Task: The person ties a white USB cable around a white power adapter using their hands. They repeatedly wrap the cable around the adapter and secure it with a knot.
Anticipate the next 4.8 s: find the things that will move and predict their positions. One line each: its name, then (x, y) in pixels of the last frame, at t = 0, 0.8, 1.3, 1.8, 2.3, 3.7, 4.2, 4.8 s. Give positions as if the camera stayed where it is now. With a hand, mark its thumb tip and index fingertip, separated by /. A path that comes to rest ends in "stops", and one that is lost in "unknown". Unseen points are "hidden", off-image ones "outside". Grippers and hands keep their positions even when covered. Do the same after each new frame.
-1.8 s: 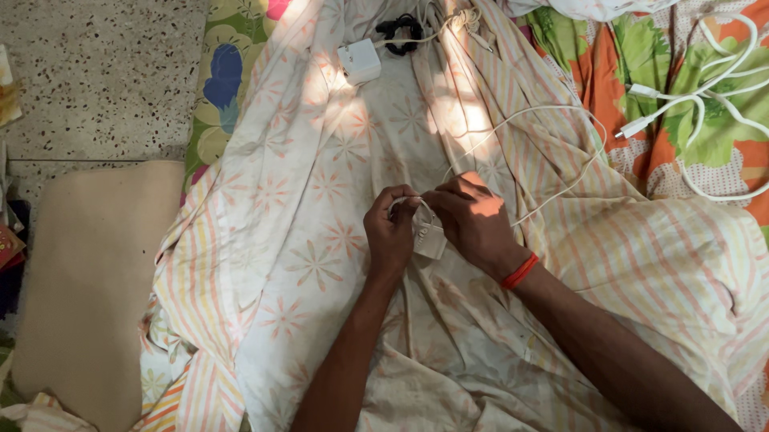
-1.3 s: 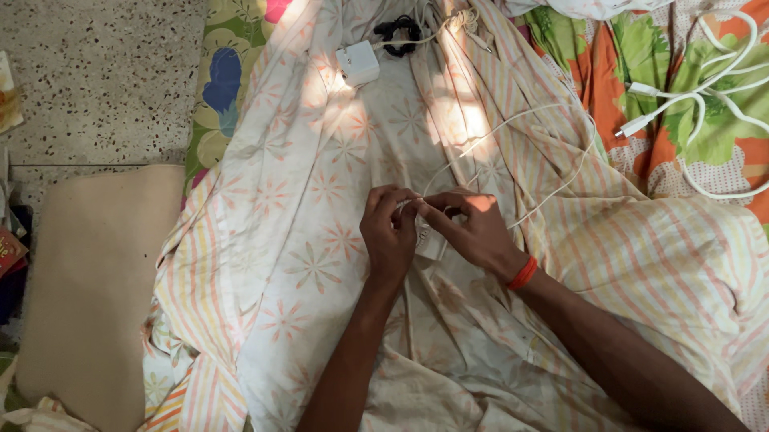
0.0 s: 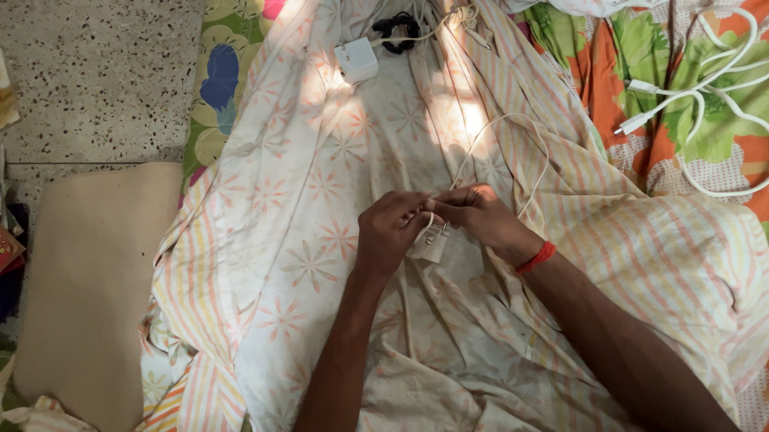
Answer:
left hand: (430, 214)/(425, 193) (425, 200)/(419, 199) (422, 201)/(423, 204) (412, 204)/(420, 196) (426, 209)/(423, 199) (432, 212)/(428, 204) (417, 207)/(413, 202) (413, 206)/(408, 202)
right hand: (434, 206)/(425, 211) (427, 224)/(420, 212) (432, 212)/(430, 204) (442, 207)/(435, 216) (439, 198)/(432, 203) (448, 189)/(443, 197) (607, 105)/(601, 113) (726, 97)/(757, 87)

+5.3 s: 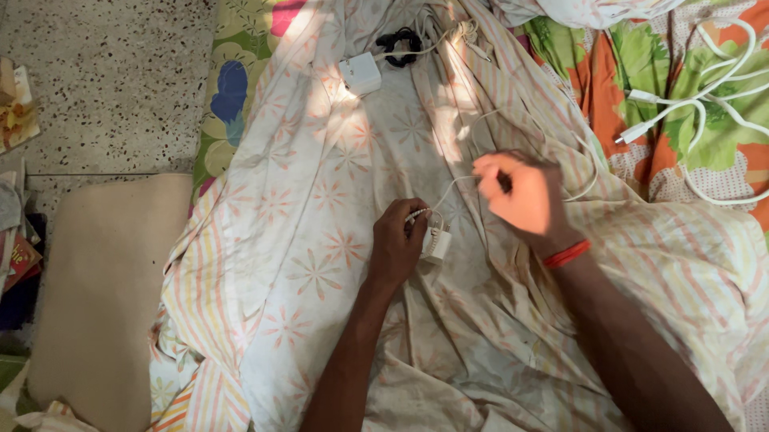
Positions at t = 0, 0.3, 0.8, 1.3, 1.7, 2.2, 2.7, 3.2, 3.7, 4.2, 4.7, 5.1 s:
left hand: (425, 212)/(424, 207) (429, 213)/(427, 206) (427, 216)/(426, 209) (418, 207)/(414, 202) (419, 209)/(415, 203) (423, 209)/(419, 200) (421, 211)/(416, 195) (421, 214)/(424, 200) (415, 207)/(415, 202) stops
right hand: (482, 172)/(476, 161) (455, 209)/(442, 202) (448, 205)/(441, 201) (436, 212)/(429, 202) (432, 215)/(427, 209) (435, 207)/(428, 209) (435, 207)/(431, 210) (434, 210)/(430, 216) (434, 223)/(428, 202) (435, 218)/(422, 206) (432, 225)/(426, 209) (431, 227)/(427, 209)

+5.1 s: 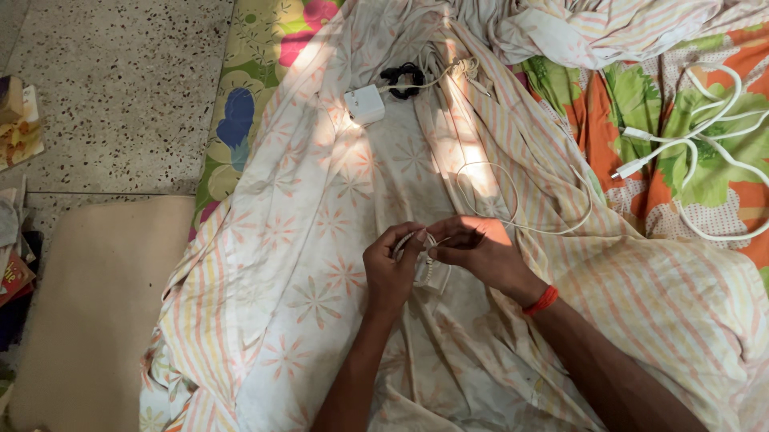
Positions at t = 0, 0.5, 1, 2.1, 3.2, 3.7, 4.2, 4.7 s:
left hand: (420, 233)/(420, 226) (424, 240)/(423, 230) (422, 239)/(422, 236) (429, 243)/(430, 241) (435, 247)/(437, 241) (417, 243)/(421, 238) (400, 237)/(402, 233) (420, 241)/(420, 238)
right hand: (437, 254)/(433, 235) (432, 255)/(446, 243) (434, 250)/(434, 244) (435, 265)/(437, 245) (477, 211)/(469, 207) (588, 147)/(579, 151) (668, 143)/(674, 138) (439, 244)/(431, 234)

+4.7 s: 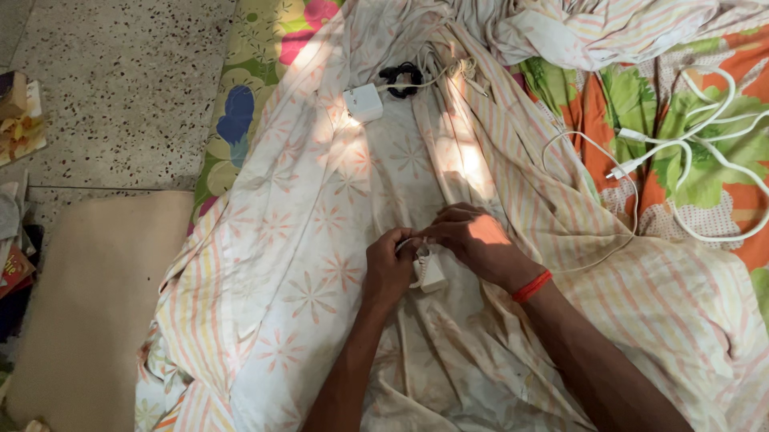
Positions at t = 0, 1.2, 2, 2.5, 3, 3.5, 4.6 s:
right hand: (435, 240)/(427, 231) (432, 239)/(436, 246) (432, 240)/(431, 236) (427, 238)/(423, 235) (429, 231)/(428, 232) (431, 231)/(432, 227) (430, 246)/(425, 215)

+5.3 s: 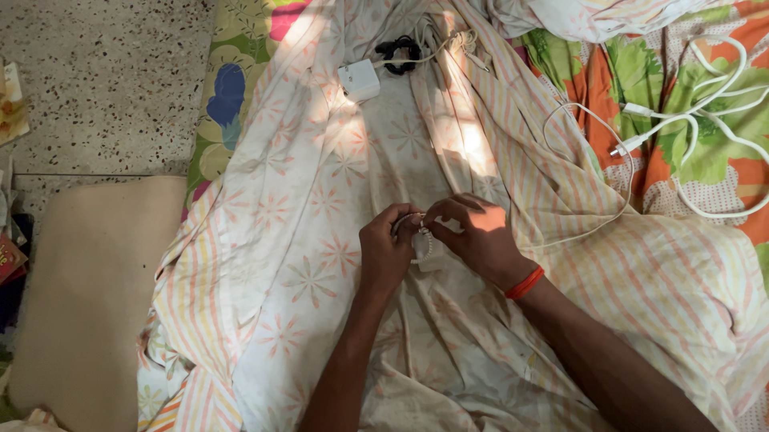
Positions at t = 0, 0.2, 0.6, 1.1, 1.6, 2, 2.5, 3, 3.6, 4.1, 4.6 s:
left hand: (416, 217)/(417, 214) (417, 215)/(419, 210) (415, 216)/(418, 213) (415, 233)/(426, 223) (411, 222)/(420, 220) (413, 223)/(415, 221) (422, 220)/(427, 219) (427, 227)/(430, 221) (411, 218)/(411, 212) (417, 221)/(417, 208) (420, 227)/(429, 210)
right hand: (428, 227)/(432, 216) (430, 227)/(432, 215) (427, 229)/(424, 217) (488, 170)/(477, 175) (634, 128)/(718, 81) (649, 125)/(735, 84) (446, 222)/(433, 213) (442, 218)/(437, 214) (431, 221)/(429, 214) (435, 220)/(431, 219) (442, 227)/(437, 225)

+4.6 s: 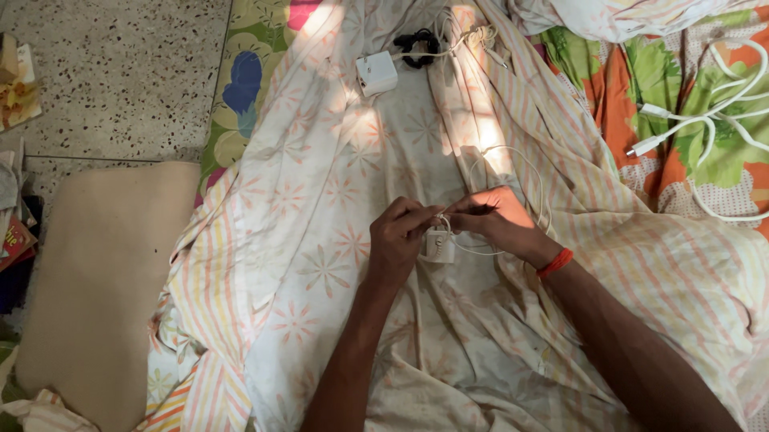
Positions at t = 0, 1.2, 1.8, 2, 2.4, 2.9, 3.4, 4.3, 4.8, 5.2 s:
white power adapter with thin cable: (440, 246) (449, 205) (443, 200) (443, 203) (438, 221) (426, 220) (431, 218) (446, 231) stops
left hand: (430, 221)/(439, 204) (425, 204)/(430, 197) (428, 206)/(431, 194) (433, 208)/(436, 197) (410, 199)/(410, 189) (398, 194)/(398, 186) (388, 189)/(389, 182) (433, 204)/(438, 197) (438, 218)/(444, 209) (437, 215)/(436, 201)
right hand: (451, 221)/(446, 220) (468, 194)/(464, 186) (449, 219)/(450, 203) (451, 219)/(459, 212) (484, 198)/(488, 224) (554, 166)/(533, 187) (587, 144)/(581, 143) (455, 214)/(452, 200) (460, 214)/(453, 205) (454, 202)/(448, 209)

